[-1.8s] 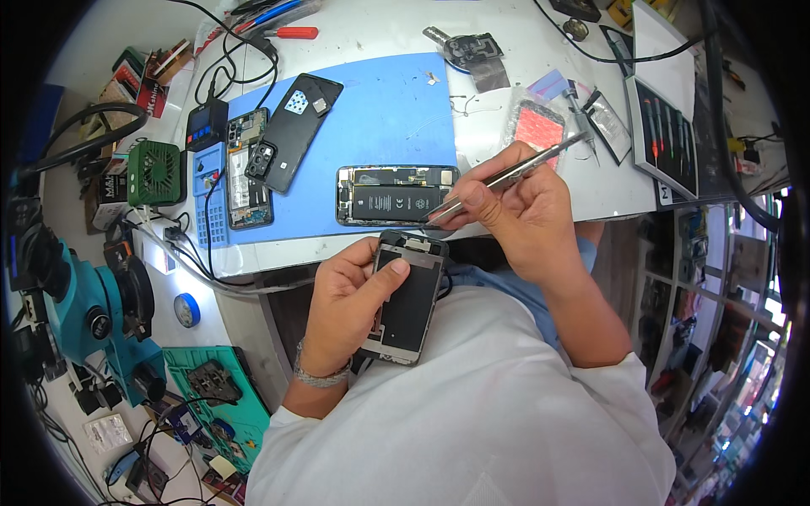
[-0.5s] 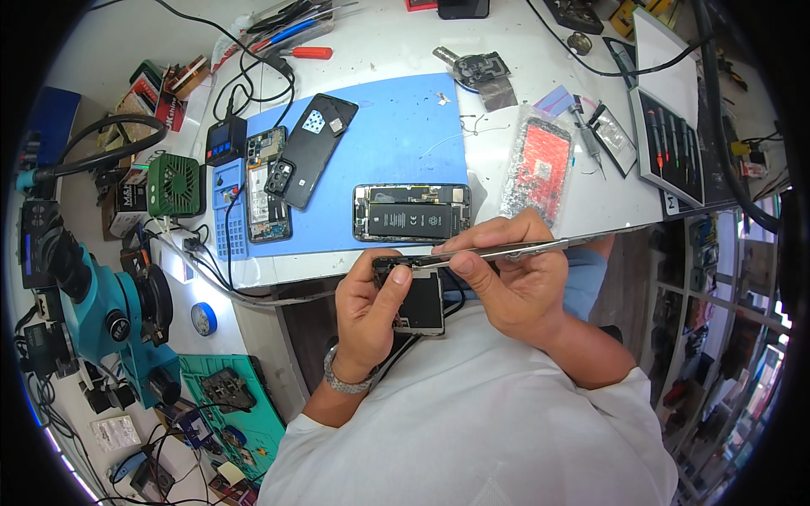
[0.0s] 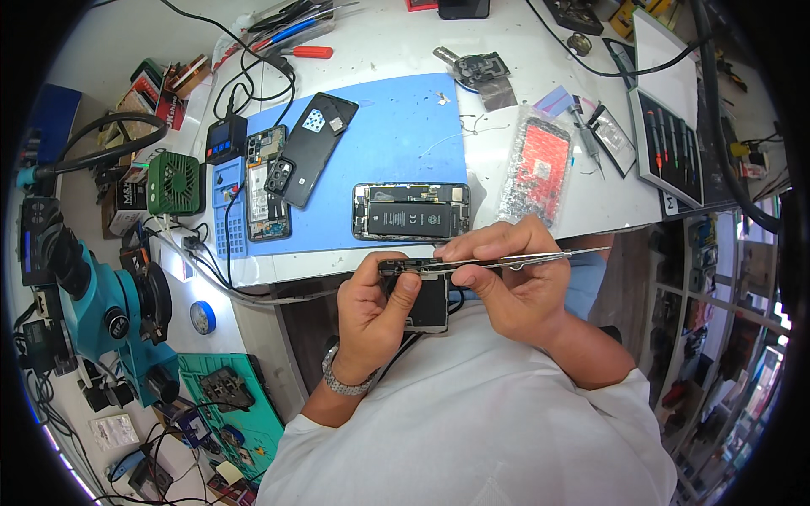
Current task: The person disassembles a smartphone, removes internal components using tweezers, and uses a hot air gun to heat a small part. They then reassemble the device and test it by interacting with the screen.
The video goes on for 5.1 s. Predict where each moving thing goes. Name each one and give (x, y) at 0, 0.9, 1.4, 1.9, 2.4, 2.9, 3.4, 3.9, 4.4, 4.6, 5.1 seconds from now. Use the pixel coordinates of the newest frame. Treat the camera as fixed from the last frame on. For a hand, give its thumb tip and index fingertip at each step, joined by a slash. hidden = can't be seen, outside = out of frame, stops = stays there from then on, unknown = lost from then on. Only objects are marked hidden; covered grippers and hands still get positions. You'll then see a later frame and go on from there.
black phone screen assembly: (416, 295) (419, 296) (421, 296) (424, 301) stops
metal tweezers: (506, 261) (515, 276) (513, 296) (512, 265) (514, 271) (514, 276) (514, 281) (515, 283) (525, 278) (523, 285) (517, 298)
left hand: (414, 275)/(412, 265) (417, 280)/(403, 262) (417, 283)/(401, 266) (421, 290)/(399, 267) (427, 293)/(399, 261) (430, 294)/(407, 265) (431, 294)/(409, 262) (431, 294)/(411, 261) (424, 288)/(416, 270) (419, 287)/(409, 269) (418, 282)/(407, 266)
right hand: (456, 278)/(484, 252) (457, 287)/(491, 258) (449, 296)/(483, 272) (462, 282)/(490, 259) (464, 288)/(494, 264) (462, 297)/(491, 271) (460, 303)/(487, 277) (460, 303)/(488, 279) (467, 291)/(497, 266) (461, 294)/(493, 271) (453, 294)/(485, 277)

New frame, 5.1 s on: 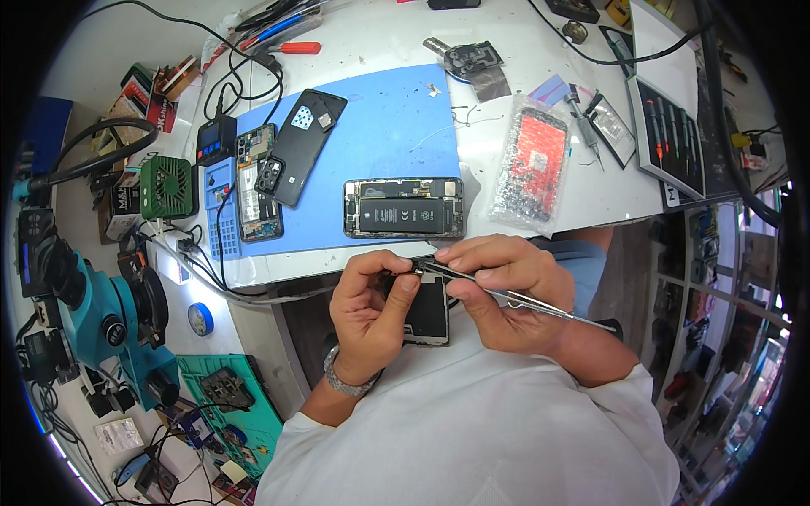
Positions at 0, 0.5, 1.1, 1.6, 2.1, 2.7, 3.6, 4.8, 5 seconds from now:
black phone screen assembly: (421, 304) (419, 300) (420, 310) (421, 312) (426, 308) (431, 303) (406, 297) (422, 296) (422, 295)
metal tweezers: (513, 297) (505, 311) (512, 294) (512, 296) (512, 268) (488, 289) (500, 148) (502, 237) (505, 227)
small metal bracket: hidden hidden hidden hidden hidden (396, 266) (434, 161) stops
left hand: (412, 280)/(400, 264) (413, 277)/(403, 261) (422, 288)/(402, 255) (410, 281)/(397, 251) (409, 268)/(399, 238) (418, 290)/(405, 225) (408, 258)/(391, 227) (401, 263)/(391, 241) (391, 259)/(386, 239)
right hand: (446, 293)/(479, 276) (437, 293)/(470, 283) (445, 299)/(475, 278) (445, 298)/(473, 279) (453, 276)/(484, 256) (425, 304)/(444, 280) (451, 160)/(467, 151) (444, 248)/(469, 232) (457, 233)/(475, 225)

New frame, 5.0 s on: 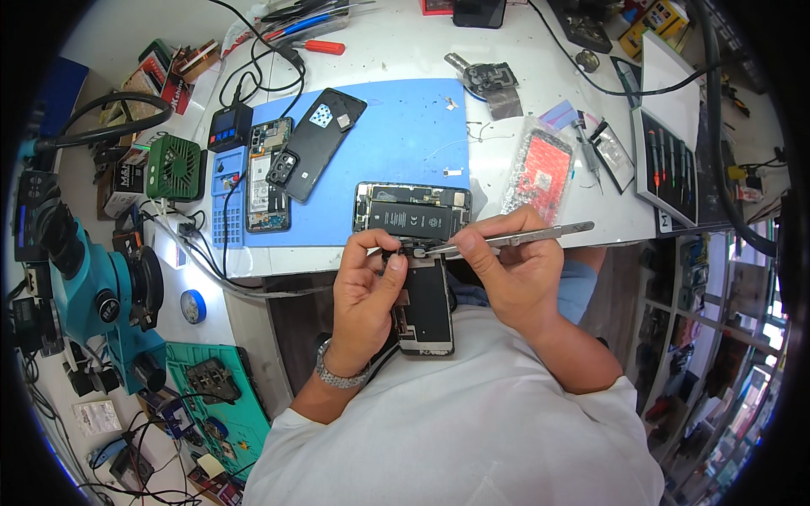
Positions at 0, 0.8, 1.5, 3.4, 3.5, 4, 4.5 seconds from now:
metal tweezers: (509, 239) (533, 186) (510, 253) (508, 259) (510, 257) (510, 267) (510, 248)
small earpiece speaker: (418, 250) (450, 174) stops
left hand: (397, 261)/(393, 242) (394, 255)/(391, 240) (401, 258)/(395, 243) (403, 271)/(397, 259) stops
right hand: (464, 241)/(481, 235) (484, 183)/(502, 173) (453, 260)/(469, 240) (461, 262)/(478, 250) (462, 261)/(479, 250) (451, 266)/(471, 251) (460, 252)/(476, 244)

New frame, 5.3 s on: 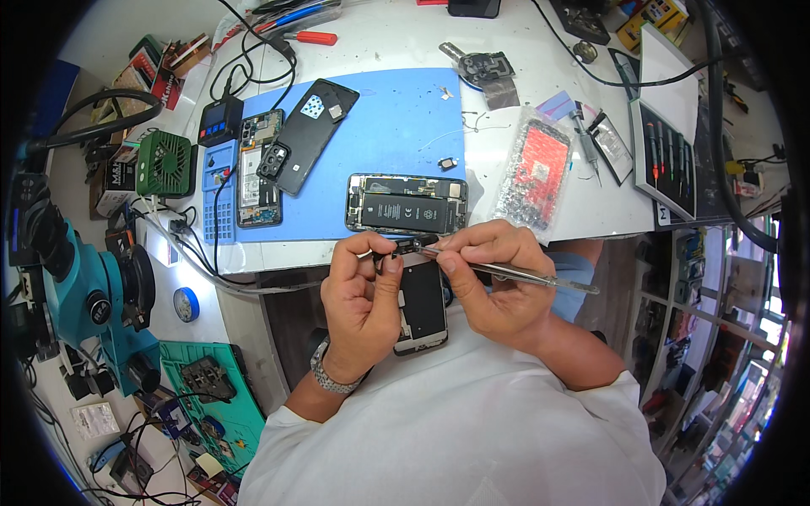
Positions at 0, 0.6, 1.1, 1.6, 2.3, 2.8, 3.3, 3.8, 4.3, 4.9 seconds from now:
metal tweezers: (509, 271) (511, 265) (506, 260) (490, 291) (504, 251) (501, 245) (503, 238) (495, 229) (499, 242) (683, 270)
left hand: (394, 258)/(385, 243) (396, 260)/(387, 247) (395, 262)/(376, 240) (386, 249)/(362, 225) (397, 259)/(378, 228) (402, 269)/(383, 233) (404, 271)/(384, 233) (407, 274)/(387, 239) (407, 273)/(388, 238) (402, 259)/(385, 220)
right hand: (444, 262)/(467, 253) (448, 262)/(468, 252) (437, 261)/(457, 249) (427, 266)/(443, 262) (441, 259)/(465, 240) (443, 253)/(463, 239) (448, 249)/(466, 236) (447, 243)/(463, 234) (450, 255)/(466, 241) (694, 269)/(688, 238)

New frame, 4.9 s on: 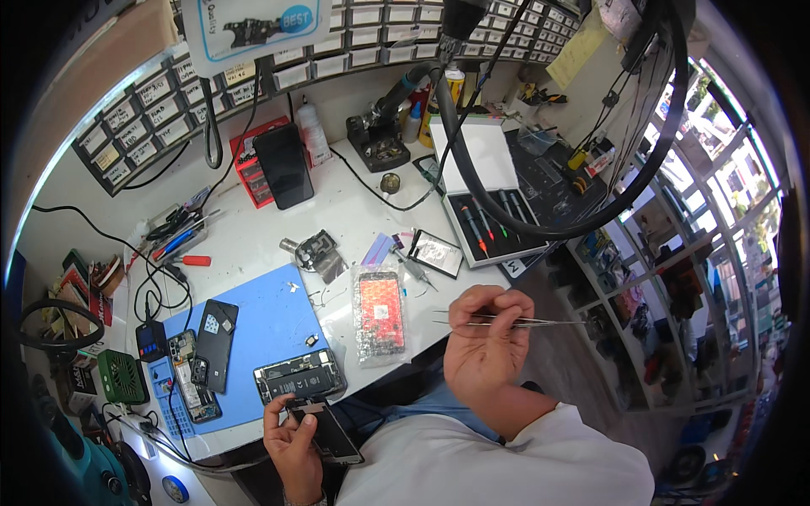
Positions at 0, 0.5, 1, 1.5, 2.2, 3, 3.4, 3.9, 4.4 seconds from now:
black phone screen assembly: (327, 430) (311, 427) (291, 429) (270, 430) (282, 422) (294, 427) (306, 428) (322, 419) (323, 421)
metal tweezers: (506, 321) hidden hidden hidden (584, 306) (511, 328) (511, 300) (501, 283) (498, 281)
hot air gun: (400, 92) (400, 92) (411, 100) (468, 85) (450, 361) (395, 385) (409, 369) (425, 356) (423, 356)
left hand: (310, 416)/(290, 393) (294, 408)/(283, 388) (328, 434)/(280, 401) (254, 429)/(260, 392) (247, 431)/(290, 377) (262, 446)/(298, 389) (323, 459)/(292, 387) (353, 448)/(302, 384) (353, 448)/(304, 386)
right hand: (517, 313)/(497, 297) (512, 185)/(497, 181) (370, 94)/(395, 97) (439, 82)/(447, 88) (563, 323)/(541, 318) (480, 346)/(473, 344) (493, 315)/(477, 325) (492, 297)/(480, 309) (489, 296)/(475, 308)

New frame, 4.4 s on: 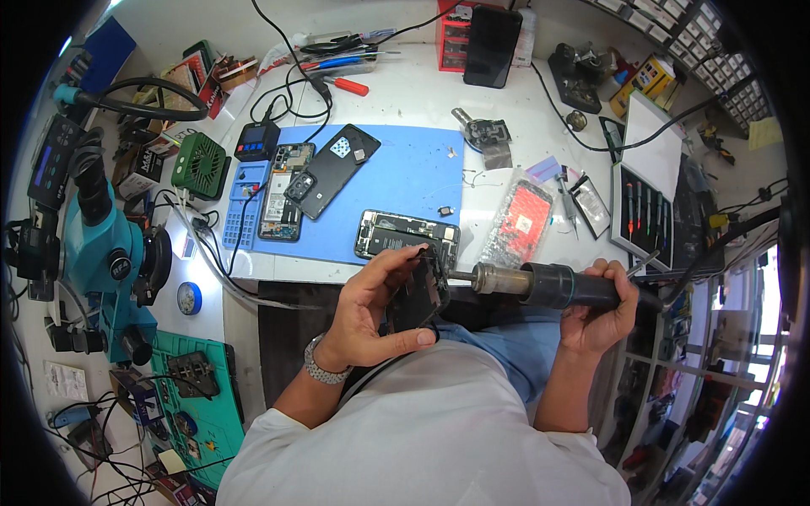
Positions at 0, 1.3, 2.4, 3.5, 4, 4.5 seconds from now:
hot air gun: (554, 286) (553, 290) (538, 287) stops
left hand: (430, 340)/(420, 251) (429, 346)/(416, 249) (404, 334)/(427, 261) (410, 332)/(411, 239) stops

